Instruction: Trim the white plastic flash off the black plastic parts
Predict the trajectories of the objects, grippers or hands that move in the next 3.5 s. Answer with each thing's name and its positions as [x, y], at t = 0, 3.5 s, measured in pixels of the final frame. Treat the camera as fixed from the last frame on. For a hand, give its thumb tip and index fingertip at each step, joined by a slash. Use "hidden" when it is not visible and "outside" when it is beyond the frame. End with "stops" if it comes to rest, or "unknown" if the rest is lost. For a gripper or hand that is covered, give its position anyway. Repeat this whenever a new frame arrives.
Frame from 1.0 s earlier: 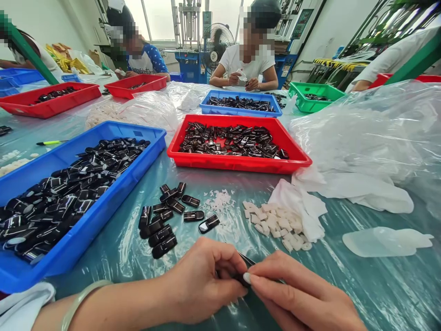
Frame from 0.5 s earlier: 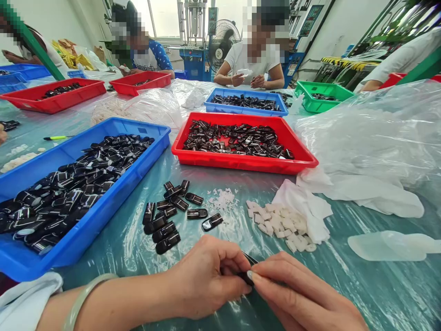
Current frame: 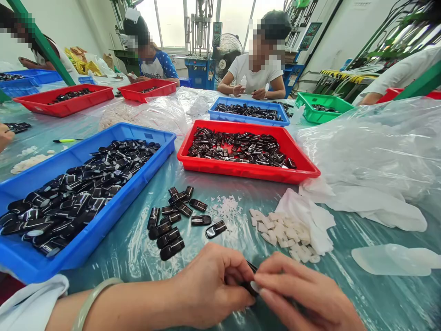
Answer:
black plastic part: [249, 286] [255, 280]
left hand: [256, 303]/[254, 293] [267, 292]/[254, 284]

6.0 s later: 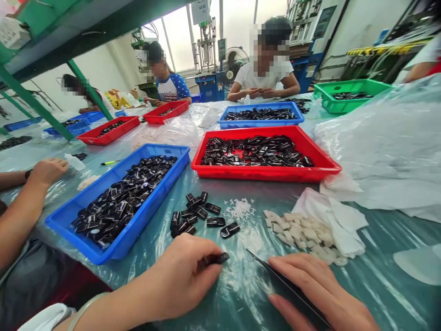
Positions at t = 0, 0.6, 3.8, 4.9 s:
black plastic part: [216, 259] [276, 272] [274, 286] [278, 295]
metal tweezers: [284, 284] [284, 284] hidden [315, 252]
left hand: [220, 263]/[222, 266] [278, 256]/[286, 279] [281, 283]/[292, 297] [287, 287]/[299, 305]

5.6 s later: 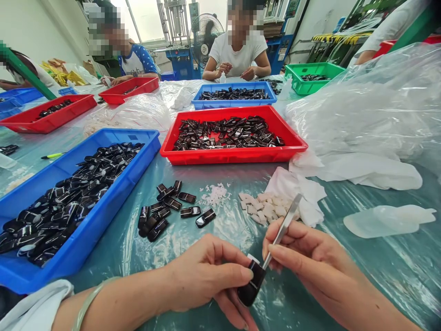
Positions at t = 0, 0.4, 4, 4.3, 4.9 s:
metal tweezers: [282, 232] [282, 231] [267, 259] stops
left hand: [260, 272]/[269, 283] [262, 271]/[270, 286] [268, 299]/[274, 291] [272, 300]/[272, 303] [268, 302]/[271, 296]

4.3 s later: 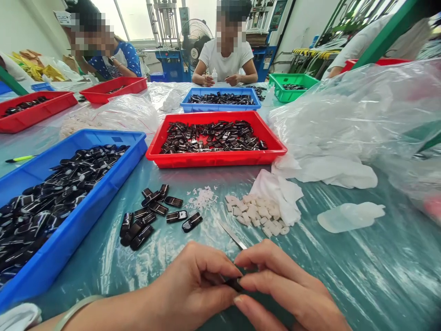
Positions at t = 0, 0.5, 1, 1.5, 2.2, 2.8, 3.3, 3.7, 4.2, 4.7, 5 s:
black plastic part: [233, 283] [236, 281] [236, 285] [236, 289] [237, 292] [238, 296] stops
translucent squeeze bottle: [349, 217] [348, 219] [254, 252] [238, 261] [245, 270] [246, 273] [244, 270] [250, 275] [248, 267] [254, 271] [250, 269]
left hand: [252, 300]/[253, 303] [248, 302]/[251, 296] [242, 312]/[248, 304] [244, 312]/[249, 305] [241, 312]/[248, 307] [244, 317]/[250, 314] [246, 321]/[253, 324] [242, 314]/[250, 315] [243, 319]/[250, 323] [242, 317]/[248, 317] [242, 322]/[246, 324]
right hand: [247, 297]/[238, 294] [326, 222]/[336, 197] [276, 235]/[251, 219] [272, 257]/[244, 233] [281, 268]/[250, 241] [284, 277]/[247, 253] [280, 275]/[244, 251] [287, 280]/[250, 249] [278, 261]/[246, 244] [285, 262]/[250, 248] [279, 261]/[246, 245]

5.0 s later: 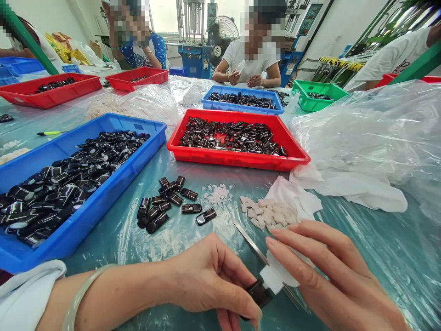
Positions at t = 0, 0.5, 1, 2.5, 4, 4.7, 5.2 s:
black plastic part: [258, 295] [257, 291] [258, 296] [246, 278] [239, 264] stops
translucent squeeze bottle: [283, 268] [283, 267] [282, 268] [362, 234] stops
left hand: [261, 319]/[264, 321] [262, 313]/[267, 316] [267, 320]/[267, 321] [256, 297]/[257, 288] [251, 279]/[258, 279] [247, 275]/[253, 278] [245, 276]/[247, 279]
right hand: [303, 268]/[269, 246] [305, 282]/[271, 250] [300, 269]/[270, 245] [313, 244]/[306, 240] [262, 280]/[244, 265] [257, 277]/[238, 262] [251, 278]/[233, 267]

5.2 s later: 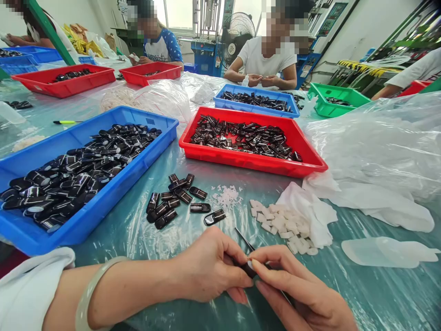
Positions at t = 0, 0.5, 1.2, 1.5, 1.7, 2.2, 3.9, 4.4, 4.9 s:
black plastic part: [248, 269] [254, 266] [251, 270] [251, 269] [255, 267] [260, 274] [257, 265] [170, 146] hidden
small white plastic insert: [251, 264] [257, 261] [259, 258] [260, 257] [260, 256] hidden [260, 253] [164, 137] hidden
left hand: [256, 282]/[258, 286] [264, 283]/[256, 281] [266, 253]/[257, 281] [263, 257]/[258, 280] [267, 282]/[262, 283] [269, 294]/[277, 292] [268, 282]/[264, 282] [174, 145]/[177, 147] [131, 125]/[135, 121]
right hand: [262, 286]/[247, 273] [267, 238]/[255, 237] [241, 196]/[244, 188] [241, 192]/[245, 188] [255, 205]/[253, 212] [269, 265]/[268, 276] [265, 275]/[259, 255] unknown

